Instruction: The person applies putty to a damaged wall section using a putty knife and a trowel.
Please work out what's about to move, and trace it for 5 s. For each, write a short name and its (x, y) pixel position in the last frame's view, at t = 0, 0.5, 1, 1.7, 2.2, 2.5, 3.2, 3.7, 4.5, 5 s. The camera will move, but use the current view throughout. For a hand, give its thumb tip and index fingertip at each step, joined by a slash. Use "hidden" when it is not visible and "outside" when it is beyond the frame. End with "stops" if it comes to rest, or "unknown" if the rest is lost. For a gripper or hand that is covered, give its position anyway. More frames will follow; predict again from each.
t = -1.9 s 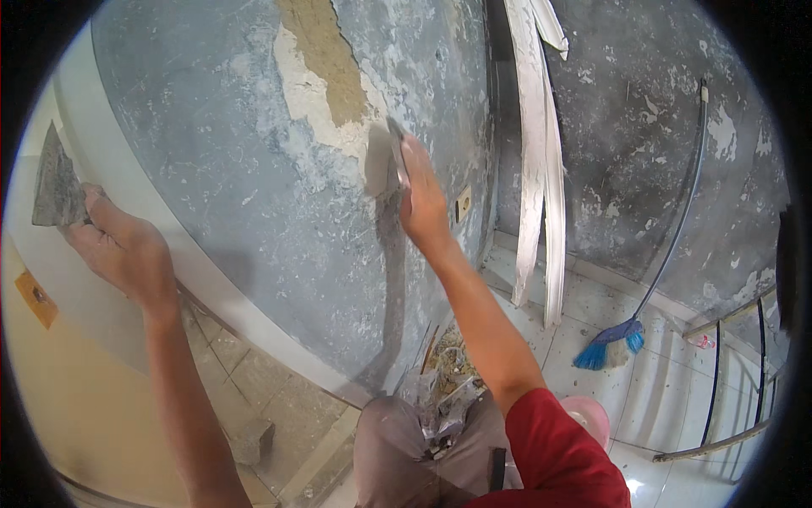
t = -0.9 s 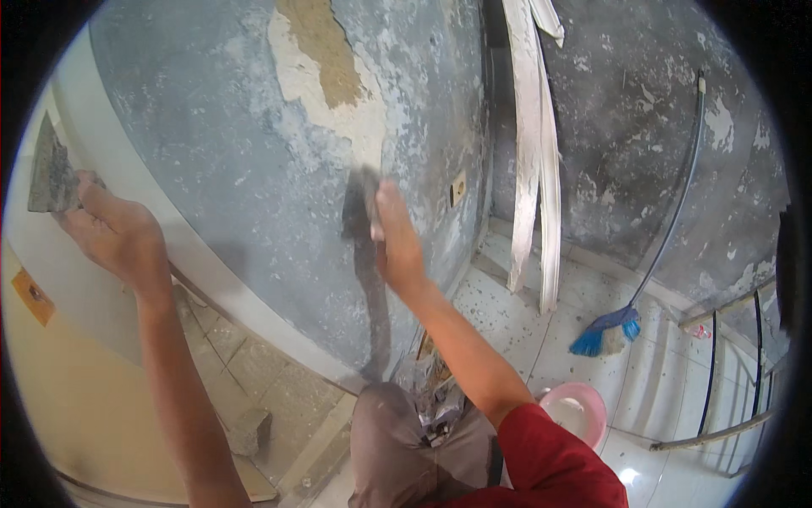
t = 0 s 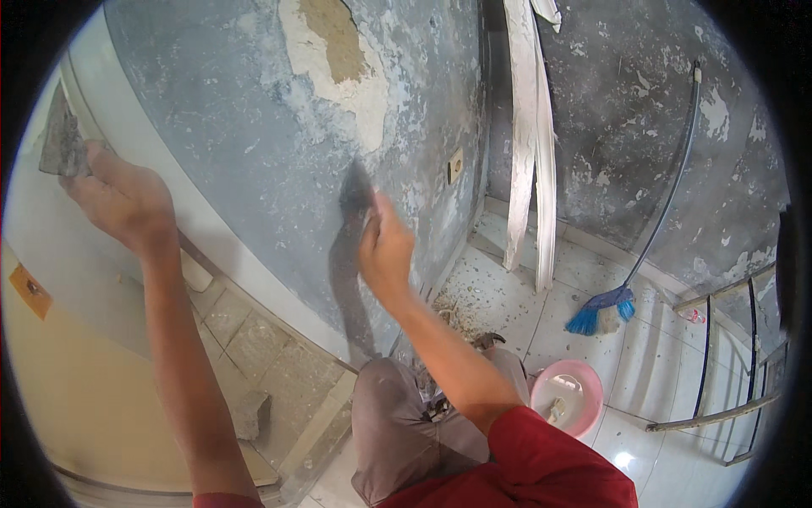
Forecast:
narrow putty knife with handle: (66, 145) (75, 121) (338, 286) (415, 292) (411, 299) (400, 312) (319, 384) (292, 403) hidden hidden
rusty rectangular scraper: (364, 188) (359, 162) (446, 237) (462, 296) (456, 333) (471, 332) (410, 66) (381, 34) (394, 34) (376, 24)
left hand: (104, 144)/(94, 138) (98, 143)/(89, 139) (337, 315)/(330, 284) (401, 308)/(405, 301) (381, 316)/(404, 295) (362, 329)/(392, 312) (311, 402)/(315, 385) (302, 411)/(301, 400) (300, 439)/(303, 443) (310, 443)/(305, 436)
right hand: (377, 215)/(377, 187) (366, 178)/(373, 144) (463, 259)/(456, 231) (468, 317)/(465, 288) (477, 344)/(465, 318) (487, 340)/(472, 313) (427, 91)/(427, 65) (410, 62)/(394, 34) (413, 66)/(401, 31) (411, 51)/(388, 20)

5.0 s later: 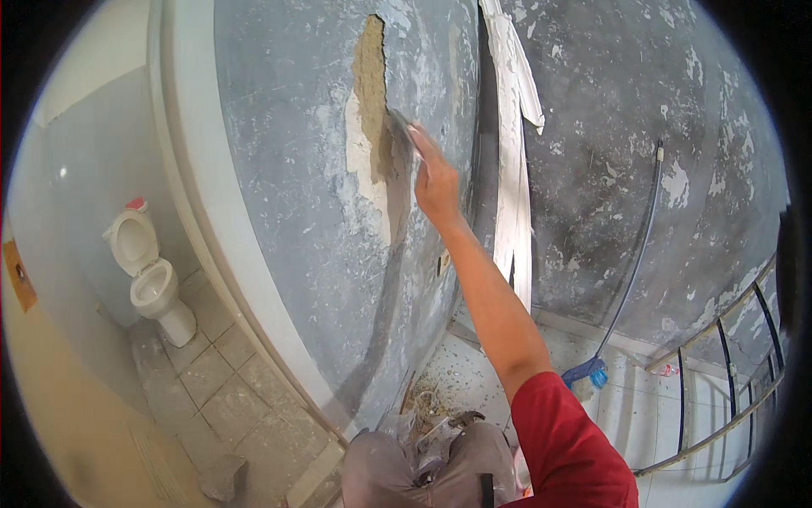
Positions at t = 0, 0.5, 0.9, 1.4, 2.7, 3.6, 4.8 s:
narrow putty knife with handle: hidden hidden hidden (282, 497) (429, 441) (364, 500) (363, 504)
rusty rectangular scraper: (403, 131) (397, 154) (405, 156) (402, 144) (458, 498) (470, 493) (470, 493)
wooden-handled trowel: hidden hidden hidden hidden (428, 475) (422, 485) (479, 444)
left hand: outside/(283, 504) outside/(287, 505) outside (284, 504)/outside (423, 445)/(424, 449) (356, 506)/(359, 506) (447, 458)/(441, 459)
right hand: (426, 159)/(414, 129) (422, 176)/(405, 153) (426, 180)/(414, 154) (425, 162)/(413, 137) (470, 496)/(468, 485) (403, 498)/outside (499, 457)/(503, 458)

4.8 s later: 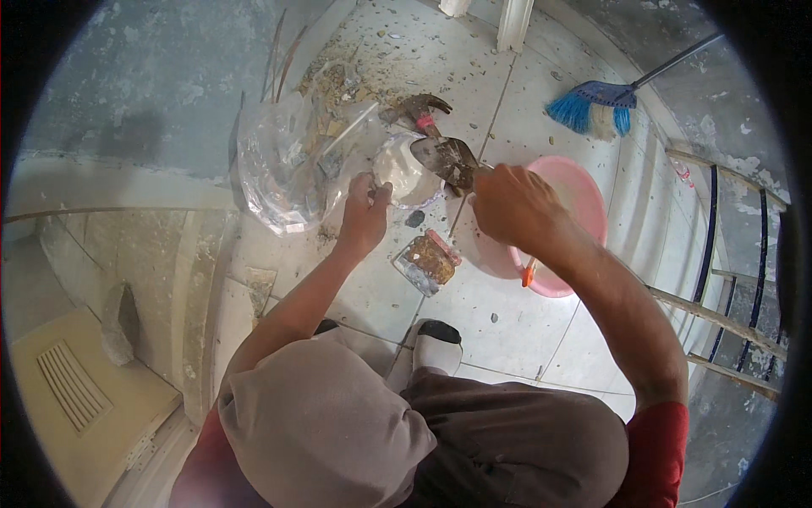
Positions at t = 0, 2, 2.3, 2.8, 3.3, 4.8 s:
wooden-handled trowel: (454, 164) (434, 167) (423, 205) (440, 206) (459, 198) hidden
small purple-rimmed putty bowl: (407, 171) (378, 178) (389, 207) (386, 201) stops
left hand: (384, 187)/(375, 188) (348, 174)/(350, 174) (374, 205)/(363, 207) (436, 279)/(444, 263) (451, 265)/(443, 246) unknown
right hand: (488, 199)/(495, 202) (496, 230)/(482, 218) (498, 256)/(485, 248) (490, 259)/(480, 251) (500, 255)/(489, 249) unknown

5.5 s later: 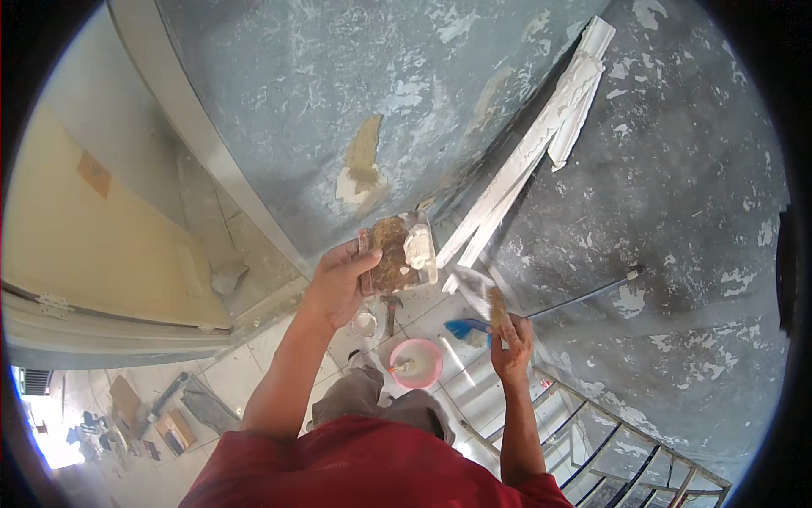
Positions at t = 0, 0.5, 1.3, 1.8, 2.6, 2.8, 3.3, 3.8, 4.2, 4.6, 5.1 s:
rusty rectangular scraper: (398, 253) (368, 207) (383, 202) (385, 196) (357, 165) (361, 160) (413, 160) (373, 173) (384, 140) (383, 177) (401, 143)
wooden-handled trowel: (483, 297) (515, 251) (554, 57) (574, 43) outside outside outside (497, 5) (486, 10) (484, 12) (473, 25)
left hand: (377, 254)/(383, 248) (371, 219)/(368, 213) (383, 212)/(383, 208) (381, 199)/(386, 195) (357, 170)/(366, 175) (361, 157)/(368, 166) (425, 164)/(412, 164) (383, 171)/(379, 175) (401, 137)/(381, 143) (396, 179)/(375, 181) (422, 155)/(401, 154)
right hand: (496, 331)/(501, 315) (497, 299)/(506, 279) (546, 123)/(531, 93) (582, 102)/(556, 66) (555, 36)/(517, 8) (556, 42)/(520, 15) (546, 45)/(508, 24) (530, 59)/(495, 39) (527, 65)/(489, 48) (526, 67)/(488, 50) (520, 82)/(482, 65)

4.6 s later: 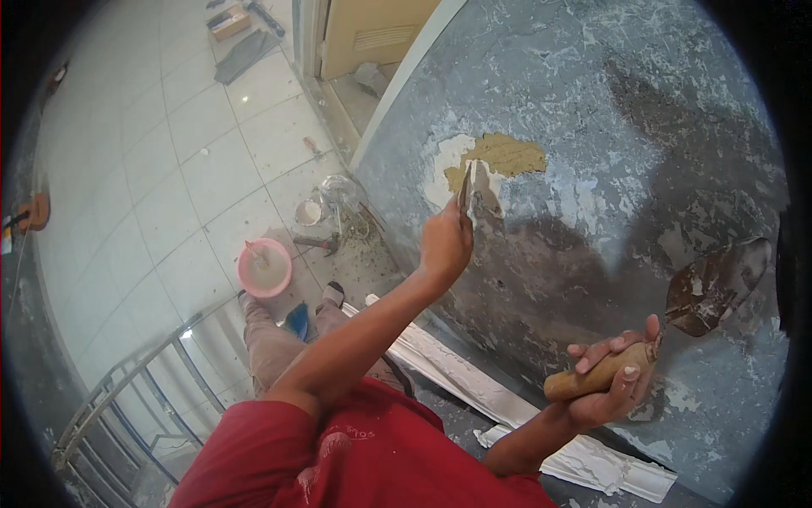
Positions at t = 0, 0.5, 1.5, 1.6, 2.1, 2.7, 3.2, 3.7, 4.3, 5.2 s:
rusty rectangular scraper: (466, 192) (511, 215) (390, 212) (379, 211) (394, 223) (417, 222) (416, 220) (400, 225) (453, 228) (471, 218)
wooden-handled trowel: (705, 295) (687, 282) (483, 230) (483, 217) (509, 253) (516, 230) (504, 215) (487, 238) (563, 285) (558, 300)
left hand: (464, 216)/(461, 190) (496, 249)/(497, 220) (392, 228)/(394, 214) (379, 226)/(382, 221) (394, 233)/(395, 227) (415, 229)/(418, 229) (412, 223)/(416, 234) (393, 230)/(402, 233) (435, 232)/(444, 226) (457, 221)/(464, 218)
right hand: (640, 367)/(649, 317) (616, 361)/(628, 311) (471, 295)/(477, 282) (469, 276)/(477, 264) (488, 307)/(500, 294) (493, 293)/(506, 278) (487, 277)/(499, 264) (482, 295)/(495, 280) (518, 347)/(523, 330) (517, 356)/(521, 341)

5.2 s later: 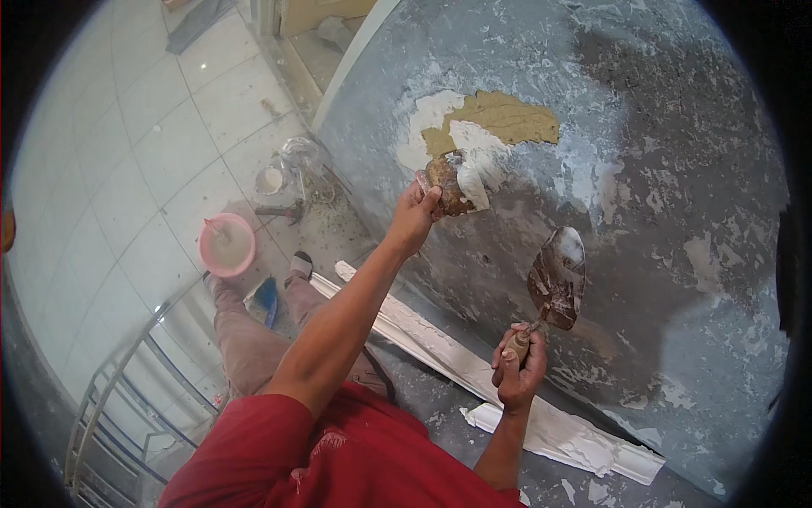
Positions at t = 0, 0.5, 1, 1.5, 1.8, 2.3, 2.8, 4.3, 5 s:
rusty rectangular scraper: (453, 185) (457, 182) (484, 184) (374, 139) (354, 143) (340, 157) (348, 176) (352, 209) (414, 168)
wooden-handled trowel: (556, 286) (551, 282) (547, 276) (458, 222) (420, 203) (404, 205) (390, 202) (421, 239) (662, 360)
left hand: (438, 189)/(445, 185) (442, 185)/(450, 178) (461, 186)/(470, 178) (353, 168)/(359, 147) (332, 173)/(339, 148) (325, 187)/(329, 168) (326, 213)/(334, 184) (322, 196)/(334, 199) (404, 172)/(409, 186)
right hand: (511, 348)/(515, 328) (507, 347)/(510, 331) (504, 346)/(505, 326) (437, 308)/(416, 293) (402, 288)/(384, 274) (385, 283)/(365, 272) (380, 280)/(355, 276) (434, 274)/(444, 258) (596, 350)/(610, 338)

